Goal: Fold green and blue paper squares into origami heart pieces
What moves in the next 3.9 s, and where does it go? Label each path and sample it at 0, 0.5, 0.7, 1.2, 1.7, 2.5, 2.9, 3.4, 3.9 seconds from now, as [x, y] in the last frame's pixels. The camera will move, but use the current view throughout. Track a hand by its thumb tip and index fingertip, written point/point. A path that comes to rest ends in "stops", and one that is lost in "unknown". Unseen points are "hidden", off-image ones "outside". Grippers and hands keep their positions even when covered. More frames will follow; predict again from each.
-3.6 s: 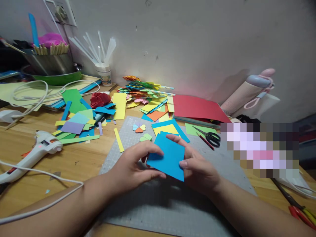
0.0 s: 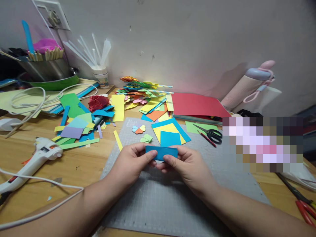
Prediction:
blue paper square: [161, 153] [161, 154] [162, 154] [162, 155] [163, 156] [166, 179] [163, 163] [165, 162] [158, 173]
left hand: [159, 152]/[159, 152] [160, 153]/[160, 154] [160, 153]/[160, 153] [160, 154]/[161, 156] [160, 154]/[160, 157] [164, 170]/[158, 177] [159, 159]/[155, 167] [163, 167]/[164, 171] [159, 174]/[162, 175]
right hand: [162, 155]/[160, 155] [164, 156]/[161, 157] [164, 155]/[161, 158] [165, 156]/[162, 159] [165, 156]/[164, 160] [165, 172]/[174, 175] [166, 165]/[171, 171] [174, 158]/[173, 164] [169, 175]/[171, 183]

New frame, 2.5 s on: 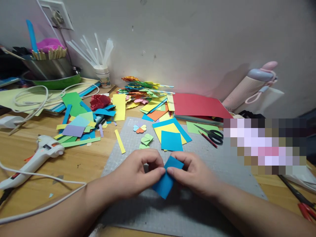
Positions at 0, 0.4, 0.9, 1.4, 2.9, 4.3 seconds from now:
blue paper square: [166, 178] [164, 162] [166, 161] [159, 172] [166, 173] [165, 158]
left hand: [165, 169]/[159, 176] [160, 158]/[156, 166] [164, 165]/[165, 169] [160, 173]/[163, 174] [158, 167]/[157, 178] [157, 150]/[160, 141]
right hand: [166, 171]/[175, 174] [167, 164]/[171, 170] [174, 157]/[174, 163] [170, 174]/[171, 182] [181, 171]/[180, 179] [174, 152]/[177, 159]

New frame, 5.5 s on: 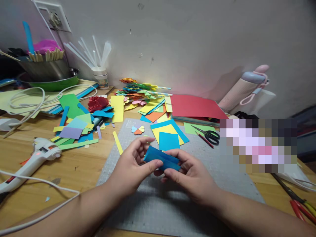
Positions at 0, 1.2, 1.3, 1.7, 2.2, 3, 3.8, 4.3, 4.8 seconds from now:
blue paper square: [162, 159] [163, 161] [163, 162] [163, 161] [163, 162] [166, 188] [168, 176] stops
left hand: [162, 160]/[155, 144] [160, 156]/[159, 163] [160, 155]/[160, 163] [161, 156]/[158, 165] [160, 156]/[158, 166] [166, 175]/[159, 186] [156, 170]/[154, 175] [160, 193]/[159, 196] [163, 177]/[162, 179]
right hand: [164, 172]/[162, 158] [164, 161]/[160, 161] [164, 161]/[160, 161] [165, 161]/[162, 160] [166, 161]/[162, 162] [167, 180]/[173, 186] [173, 170]/[179, 176] [174, 170]/[177, 177] [173, 170]/[177, 177]

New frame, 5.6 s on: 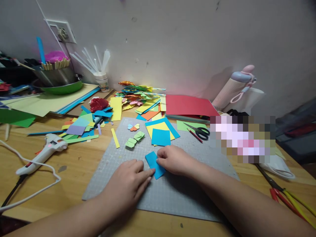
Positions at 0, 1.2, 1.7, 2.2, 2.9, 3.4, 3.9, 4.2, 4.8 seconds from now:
blue paper square: [155, 165] [149, 156] [152, 150] [150, 151] [149, 144] [151, 148] [151, 158] [145, 148] [148, 154]
left hand: [151, 179]/[156, 176] [143, 154]/[143, 139] [151, 150]/[150, 138] [143, 144]/[145, 135] [143, 147]/[144, 146] [144, 153]/[145, 149] [147, 169]/[148, 169] [146, 152]/[146, 153] [145, 151]/[140, 140]
right hand: [162, 161]/[165, 165] [153, 154]/[159, 159] [151, 155]/[160, 160] [153, 146]/[151, 149] [166, 134]/[158, 135] [162, 151]/[160, 152] [159, 163]/[155, 167] [157, 159]/[154, 152] [157, 156]/[151, 158]

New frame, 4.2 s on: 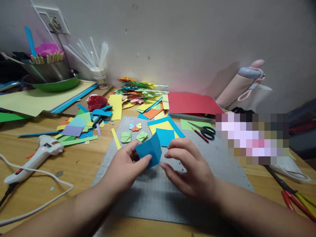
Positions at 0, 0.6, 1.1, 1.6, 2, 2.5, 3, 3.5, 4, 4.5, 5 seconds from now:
blue paper square: [150, 151] [153, 157] [157, 165] [157, 162] stops
left hand: [152, 156]/[151, 156] [150, 154]/[144, 142] [156, 184]/[154, 174] [156, 171]/[153, 175] [154, 166]/[146, 171] [154, 166]/[146, 171] [154, 172]/[156, 175] [152, 183]/[158, 172] [155, 185]/[160, 171] [153, 185]/[158, 175] [147, 176]/[159, 169]
right hand: [165, 164]/[162, 157] [164, 160]/[157, 162] [165, 173]/[165, 179] [165, 170]/[168, 177] [165, 166]/[172, 172] [164, 166]/[170, 171] [164, 166]/[170, 170] [165, 166]/[171, 171] [165, 167]/[171, 171] [164, 166]/[171, 172] [167, 168]/[169, 171]

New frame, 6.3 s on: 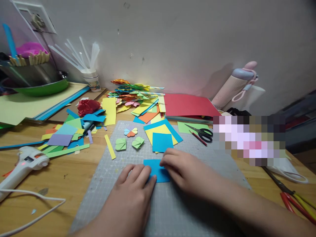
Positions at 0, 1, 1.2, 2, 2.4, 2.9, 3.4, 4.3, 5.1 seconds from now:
left hand: [148, 191]/[158, 181] [165, 205]/[169, 180] [165, 206]/[170, 181] [166, 206]/[169, 181] [166, 207]/[170, 181] [165, 204]/[172, 183] [165, 202]/[168, 191] [143, 193]/[150, 185] [157, 181]/[156, 181]
right hand: [168, 168]/[164, 173] [162, 166]/[166, 172] [162, 165]/[166, 172] [165, 167]/[163, 172] [165, 169]/[163, 172] [166, 173]/[163, 171] [167, 175]/[163, 172] [169, 175]/[164, 173] [167, 173]/[163, 172]

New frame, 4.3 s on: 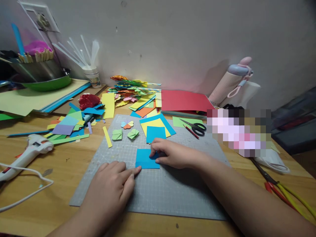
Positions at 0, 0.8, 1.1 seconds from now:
left hand: [132, 175]/[140, 170] [146, 166]/[146, 167] [147, 165]/[145, 167]
right hand: [158, 162]/[153, 160] [156, 160]/[152, 159] [154, 174]/[151, 162]

